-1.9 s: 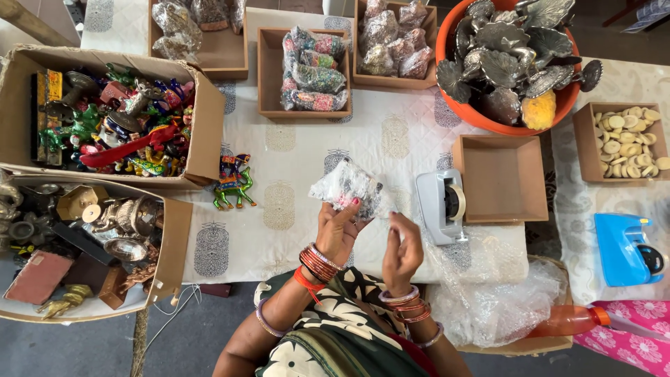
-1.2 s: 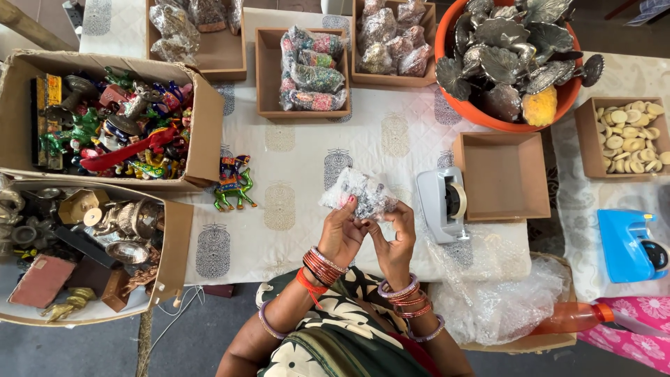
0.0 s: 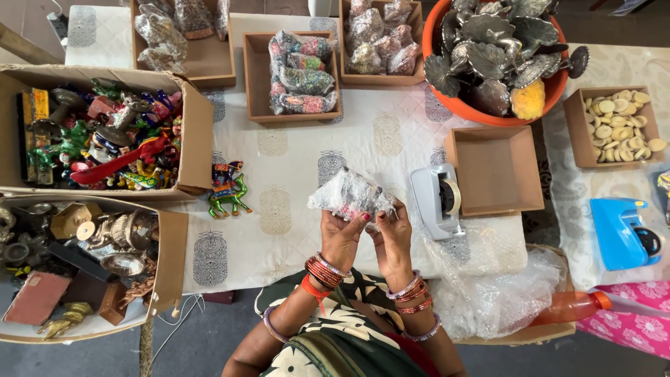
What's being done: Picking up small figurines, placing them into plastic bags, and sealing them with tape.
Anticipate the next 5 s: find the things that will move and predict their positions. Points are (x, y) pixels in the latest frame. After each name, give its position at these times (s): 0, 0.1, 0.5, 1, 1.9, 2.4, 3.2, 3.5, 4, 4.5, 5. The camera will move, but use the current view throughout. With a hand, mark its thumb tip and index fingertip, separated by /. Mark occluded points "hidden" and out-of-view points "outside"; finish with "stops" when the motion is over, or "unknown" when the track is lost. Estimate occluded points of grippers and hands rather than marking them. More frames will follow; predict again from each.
bubble-wrapped figurine: (352, 196) (353, 196) (354, 200) (354, 198) (358, 209) (382, 210) (354, 201) (348, 206) (345, 208) stops
left hand: (363, 217)/(345, 190) (366, 219)/(347, 191) (368, 221)/(346, 193) (369, 220)/(350, 194) (375, 227)/(358, 196) (368, 237)/(371, 192) (345, 216)/(345, 199) (342, 221)/(338, 204) (338, 225)/(333, 207) stops
right hand: (379, 212)/(388, 196) (380, 212)/(387, 197) (389, 210)/(390, 204) (386, 215)/(389, 209) (390, 228)/(382, 207) (395, 226)/(387, 224) (427, 223)/(424, 213) (466, 223)/(473, 210) (462, 223)/(459, 218) (457, 231)/(454, 226) (460, 246)/(455, 245)

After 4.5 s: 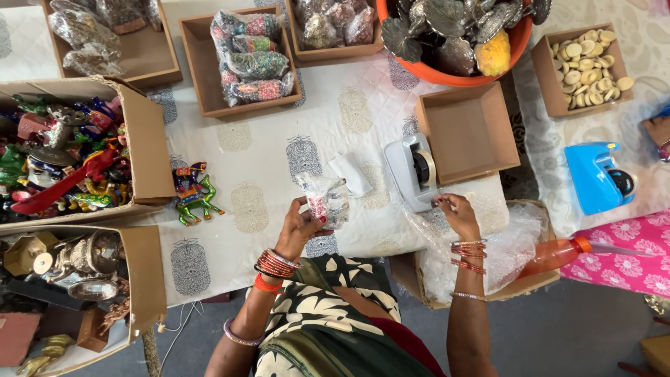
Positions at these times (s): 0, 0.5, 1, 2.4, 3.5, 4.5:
bubble-wrapped figurine: (323, 200) (323, 203) (334, 202) (336, 193) (339, 187) (348, 195)
left hand: (321, 219)/(314, 200) (320, 221)/(313, 202) (327, 222)/(322, 201) (334, 222)/(322, 196) (340, 214)/(324, 196) (354, 230)/(335, 199)
right hand: (440, 202)/(436, 198) (444, 216)/(440, 215) (436, 214)/(432, 214) (426, 216)/(424, 213) (359, 217)/(351, 208) (366, 210)/(379, 153)

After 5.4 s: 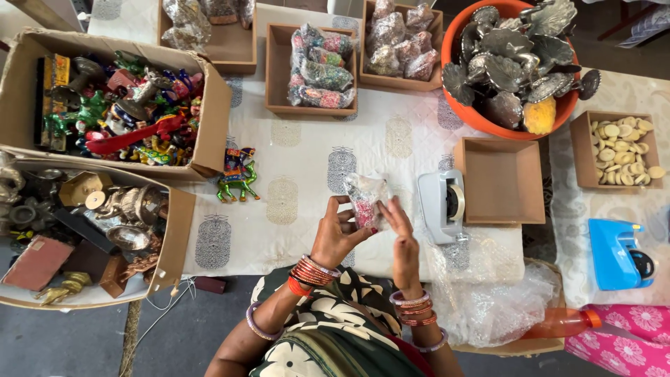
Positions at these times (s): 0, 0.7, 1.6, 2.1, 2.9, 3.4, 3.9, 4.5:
bubble-wrapped figurine: (366, 198) (326, 192) (369, 104) (292, 10) (287, 47) (288, 50) (275, 39) (275, 39)
left hand: (371, 228)/(352, 200) (309, 242)/(307, 206) (276, 199)/(271, 182) (290, 157)/(279, 149) stops
right hand: (394, 240)/(383, 205) (317, 219)/(320, 204) (361, 126)/(373, 101) (314, 8)/outside (281, 30)/(272, 36) (288, 30)/(274, 30) outside (344, 237)/(354, 208)

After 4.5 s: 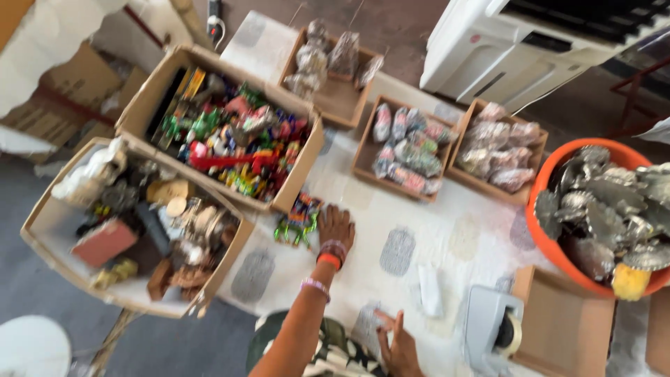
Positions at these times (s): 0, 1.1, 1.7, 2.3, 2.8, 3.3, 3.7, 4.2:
green camel figurine: (296, 227) (284, 224) (322, 233) (348, 268) stops
dark blue elephant figurine: (305, 205) (305, 205) (323, 215) (343, 226) (309, 232) (302, 223) stops
long red curved ornament: (232, 161) (232, 161) (232, 161) (232, 161) (232, 161) (232, 161) (232, 161) (222, 146)
left hand: (353, 224)/(345, 210) (302, 221)/(309, 208) (323, 204)/(317, 202) (343, 231)/(339, 225) (312, 240)/(311, 227) (276, 227)/(269, 208) (281, 222)/(280, 203) (280, 225)/(283, 206)
right hand: (380, 331)/(401, 308) (381, 293)/(385, 275) (380, 307)/(389, 285) (381, 307)/(390, 286) (378, 303)/(389, 282) (373, 269)/(385, 248) (326, 170)/(333, 144) (225, 152)/(204, 132)

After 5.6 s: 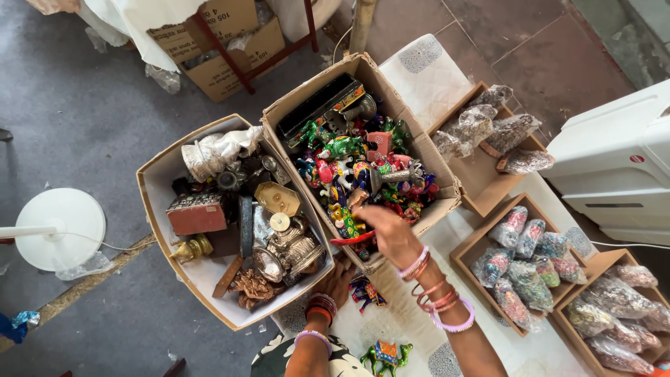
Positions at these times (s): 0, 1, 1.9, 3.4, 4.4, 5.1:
long red curved ornament: (354, 239) (354, 239) (354, 239) (354, 239) (362, 238) (362, 131)
silver metal candle stand: (396, 177) (436, 154) hidden (399, 124) stops
blue painted animal figurine: hidden (432, 135) (381, 131) (389, 129) (389, 129) hidden
right hand: (381, 227)/(354, 210) (422, 156)/(432, 125) (399, 130)/(379, 113) (388, 154)/(388, 132) (377, 237)/(373, 219) (378, 141)/(380, 138)

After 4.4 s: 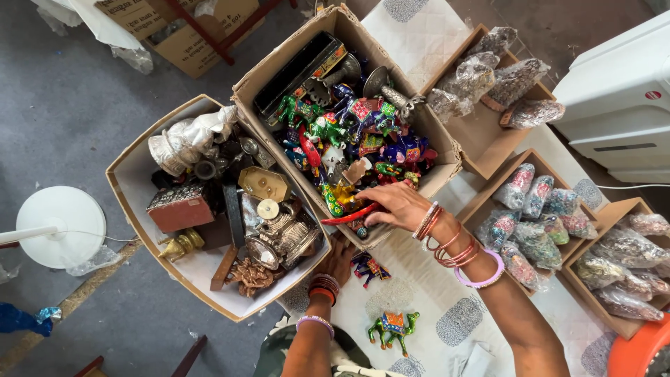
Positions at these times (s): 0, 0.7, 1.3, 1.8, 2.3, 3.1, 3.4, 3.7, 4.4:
long red curved ornament: (353, 216) (339, 100) (345, 112) stops
yellow-green painted figurine: (338, 198) (338, 198) (334, 198) (350, 185) (383, 162) hidden hidden hidden hidden
teal painted figurine: hidden hidden (293, 155) (293, 155) (293, 155) (293, 155) (292, 159) (306, 177) (336, 186)
right hand: (366, 217)/(361, 197) (357, 111)/(359, 107) (348, 208)/(318, 191) (361, 210)/(334, 185) (393, 179)/(367, 158) (309, 169)/(288, 147) (309, 157)/(302, 154) (334, 183)/(321, 174) (355, 193)/(350, 189)

